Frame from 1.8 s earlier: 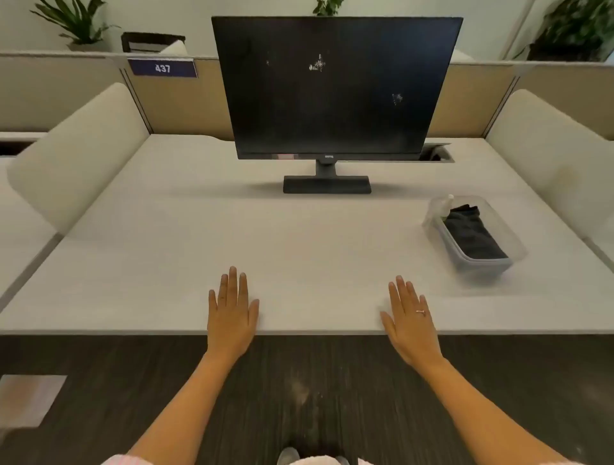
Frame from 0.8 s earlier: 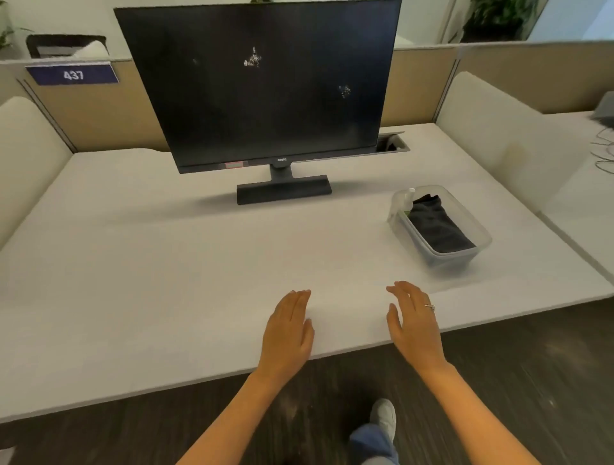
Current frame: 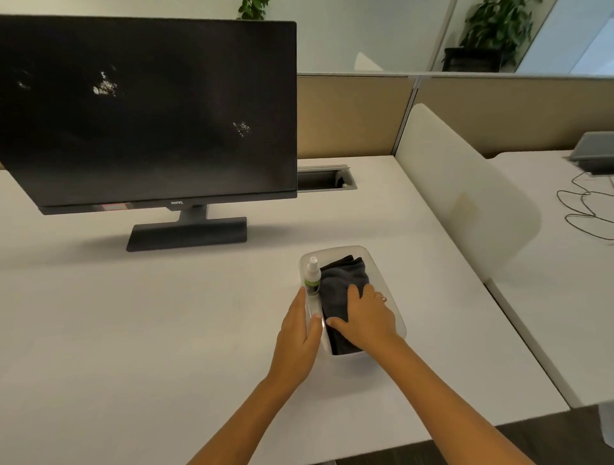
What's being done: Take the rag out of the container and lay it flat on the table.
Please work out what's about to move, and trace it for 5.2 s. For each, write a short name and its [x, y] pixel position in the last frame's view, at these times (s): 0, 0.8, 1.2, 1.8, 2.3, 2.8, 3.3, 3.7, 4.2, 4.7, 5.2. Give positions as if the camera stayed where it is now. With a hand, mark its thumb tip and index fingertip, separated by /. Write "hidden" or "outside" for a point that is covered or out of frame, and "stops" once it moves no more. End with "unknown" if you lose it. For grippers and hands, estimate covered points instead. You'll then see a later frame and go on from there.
dark gray cloth rag: [343, 301] [344, 292] [366, 267] [295, 273] [183, 317] [166, 351] [172, 332] [176, 330] [185, 329] stops
left hand: [321, 310]/[312, 283] [317, 314]/[304, 285] [310, 311]/[297, 289] [295, 268]/[287, 251] [133, 330]/[156, 322] [120, 344]/[125, 339] [126, 325]/[124, 311] [130, 313]/[135, 306] [148, 316]/[151, 317] [139, 316]/[129, 293] [171, 337]/[166, 307]
right hand: [327, 316]/[350, 285] [347, 291]/[356, 278] [369, 262]/[378, 255] [309, 258]/[307, 251] [239, 296]/[232, 293] [205, 330]/[225, 312] [217, 303]/[232, 280] [214, 314]/[227, 295] [238, 297]/[249, 288] [200, 332]/[222, 301] [187, 334]/[215, 300]

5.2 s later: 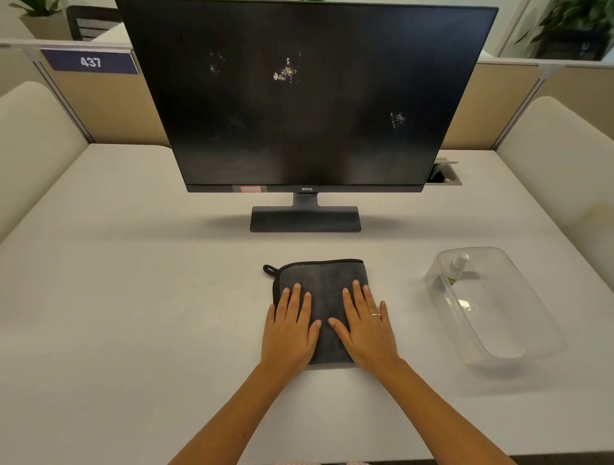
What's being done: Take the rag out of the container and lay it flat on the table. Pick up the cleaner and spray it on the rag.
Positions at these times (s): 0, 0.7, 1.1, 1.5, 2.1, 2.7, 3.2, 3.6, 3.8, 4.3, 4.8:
small white spray bottle with green label: [456, 268] [456, 268] [456, 268] [460, 270] [430, 265] [393, 288] [380, 300] [367, 293] [364, 289] [368, 301] [375, 276]
left hand: [317, 319]/[306, 290] [337, 310]/[327, 283] [340, 313]/[330, 284] [340, 313]/[329, 285] [340, 313]/[329, 285] [341, 313]/[330, 285] [337, 311]/[328, 285] [318, 315]/[309, 289] [316, 315]/[306, 289] [308, 315]/[298, 287] [309, 315]/[298, 287]
right hand: [333, 319]/[348, 288] [439, 250]/[440, 238] [448, 276]/[455, 261] [459, 269]/[462, 266] [428, 230]/[416, 230] [387, 251]/[369, 260] [356, 286]/[363, 266] [351, 289]/[346, 264] [347, 281]/[343, 256] [356, 297]/[351, 272] [362, 273]/[360, 249]

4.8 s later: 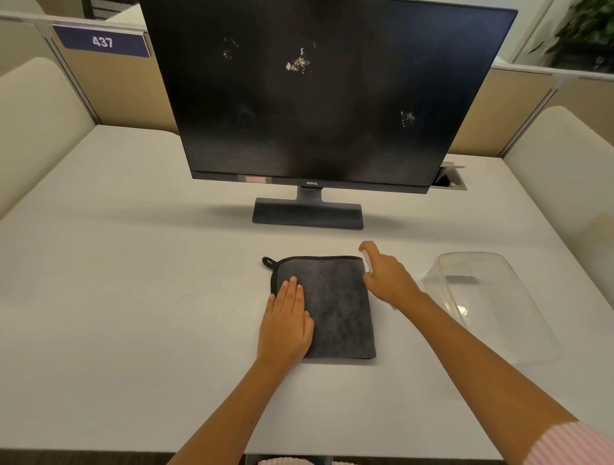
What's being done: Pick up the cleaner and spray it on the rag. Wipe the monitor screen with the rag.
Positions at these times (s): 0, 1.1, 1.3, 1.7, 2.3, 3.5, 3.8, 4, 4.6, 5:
dark gray cloth rag: [321, 307] [321, 307] [321, 307] [321, 307] [321, 307] [321, 307] [323, 307] [323, 307] [287, 223] [275, 103]
small white spray bottle with green label: [374, 274] [371, 309] [379, 303] [368, 296] [396, 273] [403, 275] stops
left hand: [306, 308]/[297, 280] [302, 311]/[294, 282] [302, 311]/[295, 282] [303, 311]/[295, 283] [303, 311]/[295, 283] [302, 311]/[296, 282] [302, 310]/[296, 281] [304, 308]/[297, 279] [187, 186]/[186, 160] [129, 5]/outside
right hand: [362, 271]/[361, 246] [357, 304]/[355, 278] [363, 295]/[367, 269] [354, 289]/[359, 263] [390, 261]/[391, 258] [356, 296]/[366, 292] [349, 293]/[351, 297] [346, 285]/[347, 289] [308, 185]/[304, 197] [277, 65]/[288, 74]

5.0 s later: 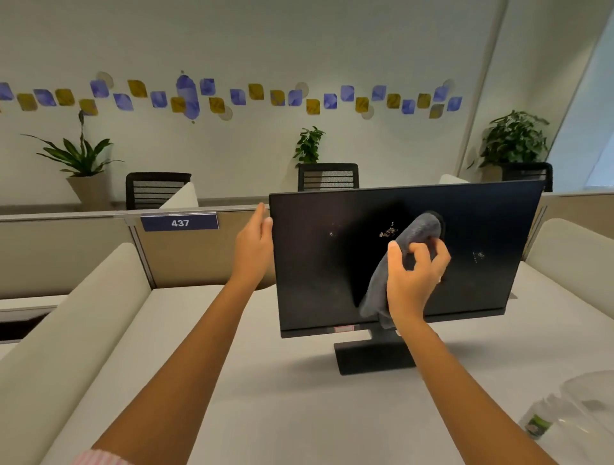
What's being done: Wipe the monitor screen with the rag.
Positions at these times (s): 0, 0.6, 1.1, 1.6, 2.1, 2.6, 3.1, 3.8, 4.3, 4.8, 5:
dark gray cloth rag: [395, 271] [339, 264] [375, 267] [327, 241] [321, 256] [321, 271] [330, 239] [445, 232] [387, 266] [471, 251] [463, 234]
left hand: [269, 216]/[263, 201] [269, 225]/[268, 209] [271, 224]/[268, 209] [271, 224]/[275, 208] [264, 225]/[278, 211] [259, 222]/[275, 213] [268, 221]/[278, 213] [270, 225]/[272, 211] [272, 219]/[265, 209] [392, 188]/[379, 169] [402, 182]/[392, 180]
right hand: [394, 243]/[400, 247] [295, 256]/[300, 258] [346, 254]/[372, 226] [289, 233]/[303, 198] [280, 262]/[282, 226] [281, 269]/[287, 232] [294, 236]/[302, 198] [410, 224]/[441, 190] [350, 274]/[352, 236] [445, 235]/[477, 214] [424, 223]/[451, 191]

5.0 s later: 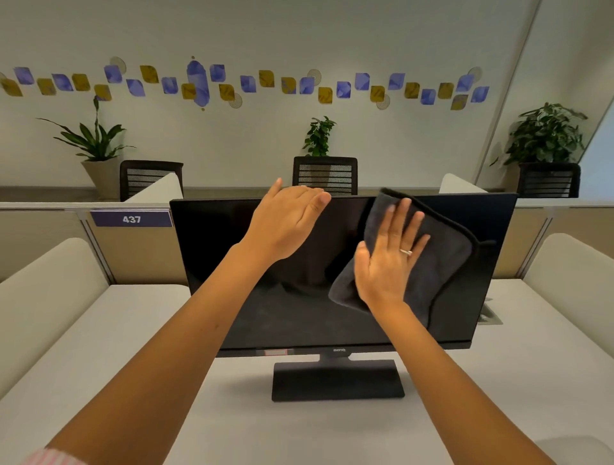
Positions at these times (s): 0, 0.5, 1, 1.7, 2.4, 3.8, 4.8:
dark gray cloth rag: [407, 259] [397, 295] [459, 255] [429, 257] [479, 279] [432, 319] [326, 326]
left hand: [322, 193]/[323, 188] [329, 199]/[322, 198] [324, 197]/[324, 193] [319, 195]/[324, 195] [322, 201]/[322, 194] [322, 202]/[325, 197] [284, 198]/[297, 184]
right hand: [364, 241]/[396, 205] [355, 290]/[366, 251] [418, 237]/[454, 202] [387, 251]/[401, 206] [450, 258]/[484, 234] [400, 306]/[433, 275] [286, 325]/[294, 284]

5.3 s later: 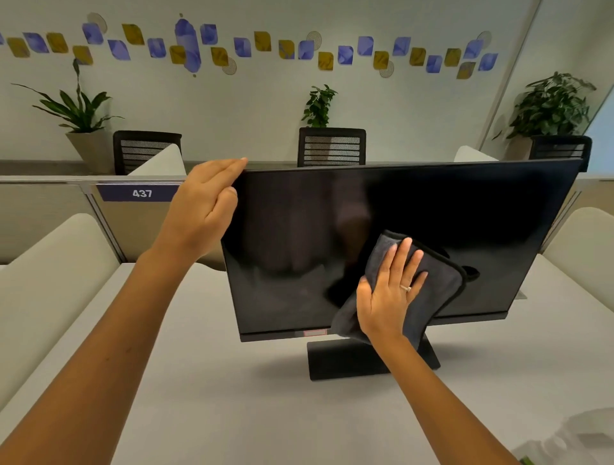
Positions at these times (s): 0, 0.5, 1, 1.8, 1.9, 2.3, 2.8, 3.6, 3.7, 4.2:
dark gray cloth rag: [403, 290] [311, 275] [297, 334] [278, 303] [284, 327] [292, 348] [355, 338] [313, 351] [326, 345] [313, 303]
left hand: [226, 183]/[241, 158] [221, 232]/[221, 208] [221, 278]/[240, 271] [216, 296]/[226, 272] [212, 298]/[226, 273] [231, 294]/[231, 272] [232, 299]/[228, 273] [231, 298]/[230, 272] [227, 297]/[227, 273] [230, 298]/[231, 276]
right hand: [364, 273]/[396, 240] [265, 267]/[279, 227] [260, 331]/[258, 294] [236, 301]/[241, 264] [244, 324]/[247, 287] [257, 340]/[262, 305] [334, 312]/[368, 292] [281, 346]/[286, 307] [296, 339]/[307, 301] [273, 294]/[288, 257]

